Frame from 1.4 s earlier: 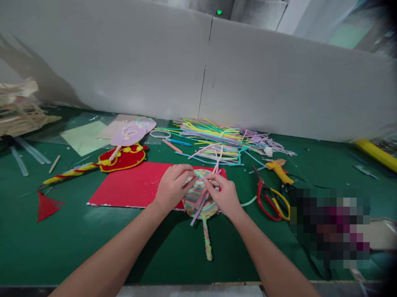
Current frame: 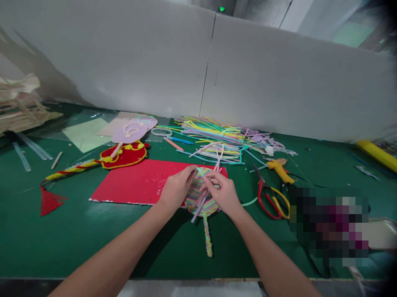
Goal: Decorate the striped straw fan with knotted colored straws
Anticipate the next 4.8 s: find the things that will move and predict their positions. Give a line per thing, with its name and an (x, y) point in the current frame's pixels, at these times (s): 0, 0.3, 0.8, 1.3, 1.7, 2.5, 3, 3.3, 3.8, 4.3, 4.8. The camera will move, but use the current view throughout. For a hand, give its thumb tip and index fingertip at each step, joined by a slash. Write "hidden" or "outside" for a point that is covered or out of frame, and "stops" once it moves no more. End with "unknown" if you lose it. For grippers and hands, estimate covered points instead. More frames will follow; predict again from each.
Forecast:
mint green pipe cleaner: (228, 200) (228, 201) (229, 203) (223, 203) (185, 28) (155, 212) (157, 192) (154, 201) (157, 187) (156, 193) (145, 187)
left hand: (195, 175)/(196, 169) (195, 175)/(196, 170) (196, 171)/(199, 172) (211, 173)/(212, 176) (204, 142)/(208, 141) (203, 177)/(206, 172) (208, 173)/(205, 172) (205, 176)/(205, 176) (206, 177)/(205, 176) (207, 174)/(204, 173) (205, 172)/(206, 168)
right hand: (205, 180)/(204, 181) (205, 179)/(203, 181) (208, 178)/(206, 178) (215, 170)/(214, 174) (253, 126)/(248, 131) (210, 173)/(211, 175) (210, 172)/(211, 175) (209, 172)/(208, 175) (208, 173)/(209, 175) (208, 173)/(209, 175) (211, 171)/(210, 172)

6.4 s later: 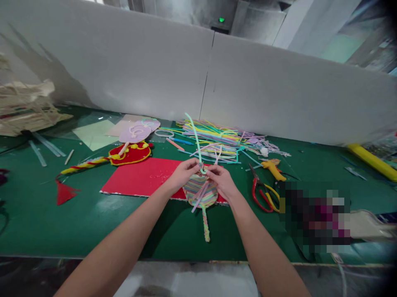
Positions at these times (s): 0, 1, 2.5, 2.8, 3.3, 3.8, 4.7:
mint green pipe cleaner: (197, 141) (201, 143) (175, 145) (176, 141) (171, 138) (177, 142) (177, 144)

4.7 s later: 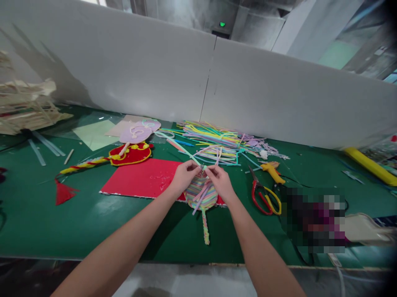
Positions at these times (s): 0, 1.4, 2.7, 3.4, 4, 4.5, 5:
mint green pipe cleaner: (178, 145) (193, 142) (212, 140) (181, 144) (185, 139) (194, 137) (202, 138)
left hand: (203, 167)/(200, 171) (200, 170)/(199, 174) (199, 172)/(201, 176) (200, 168)/(200, 173) (202, 169)/(201, 173) (200, 170)/(200, 175) (199, 176)/(200, 179)
right hand: (207, 170)/(204, 170) (203, 175)/(202, 174) (204, 177)/(201, 176) (205, 171)/(205, 171) (207, 170)/(206, 170) (206, 171)/(205, 172) (205, 178)/(203, 178)

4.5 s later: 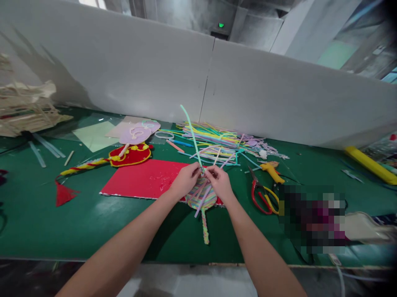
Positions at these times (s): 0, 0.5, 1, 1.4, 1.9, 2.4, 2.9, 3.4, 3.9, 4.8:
mint green pipe cleaner: (194, 138) (201, 138) (181, 141) (184, 135) (179, 139) (189, 143) (224, 143) (181, 145) (185, 146) (213, 140)
right hand: (206, 171)/(205, 172) (205, 178)/(202, 178) (204, 172)/(202, 174) (206, 172)/(203, 174) (206, 171)/(204, 175) (206, 173)/(204, 179) (204, 179)/(204, 184) (207, 170)/(203, 172) (206, 171)/(204, 172) (204, 178)/(203, 180)

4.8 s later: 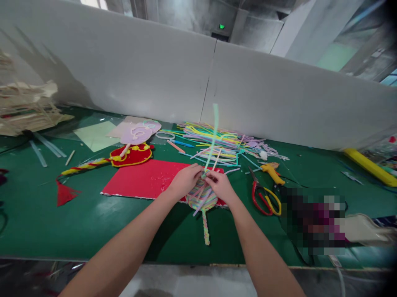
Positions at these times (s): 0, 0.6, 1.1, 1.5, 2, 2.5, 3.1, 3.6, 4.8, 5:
mint green pipe cleaner: (213, 141) (182, 147) (178, 146) (197, 144) (188, 136) (177, 148) (189, 144) (196, 147) (178, 154) (178, 154)
right hand: (205, 178)/(204, 181) (209, 169)/(206, 172) (207, 170)/(207, 172) (206, 175)/(205, 179) (204, 175)/(202, 173) (207, 170)/(205, 173) (206, 173)/(207, 180) (206, 183)/(207, 188) (208, 169)/(206, 172) (209, 170)/(207, 172)

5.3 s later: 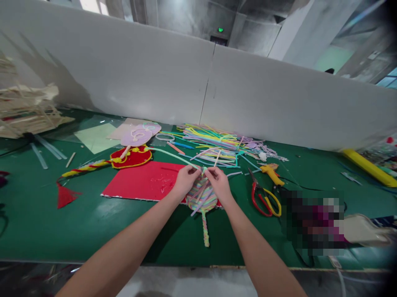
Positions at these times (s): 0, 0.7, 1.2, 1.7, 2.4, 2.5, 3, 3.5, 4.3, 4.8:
mint green pipe cleaner: (177, 156) (193, 147) (183, 152) (179, 151) (178, 156) (178, 158) (176, 158) (185, 161) (190, 164) (194, 164)
pink and purple pipe cleaner bunch: (207, 188) (207, 188) (207, 188) (207, 188) (207, 188) (207, 188) (207, 188) (207, 184) (207, 185) (230, 199)
left hand: (202, 170)/(199, 174) (200, 177)/(203, 179) (201, 170)/(200, 172) (201, 170)/(200, 174) (202, 170)/(200, 173) (203, 170)/(200, 174) (204, 171)/(203, 172) (192, 172)/(188, 167) (192, 176)/(189, 173) (192, 175)/(192, 171)
right hand: (207, 171)/(206, 172) (205, 180)/(205, 181) (205, 174)/(204, 175) (207, 174)/(206, 178) (205, 174)/(203, 175) (206, 172)/(203, 174) (207, 172)/(205, 176) (214, 169)/(211, 172) (204, 178)/(204, 182) (216, 178)/(222, 189)

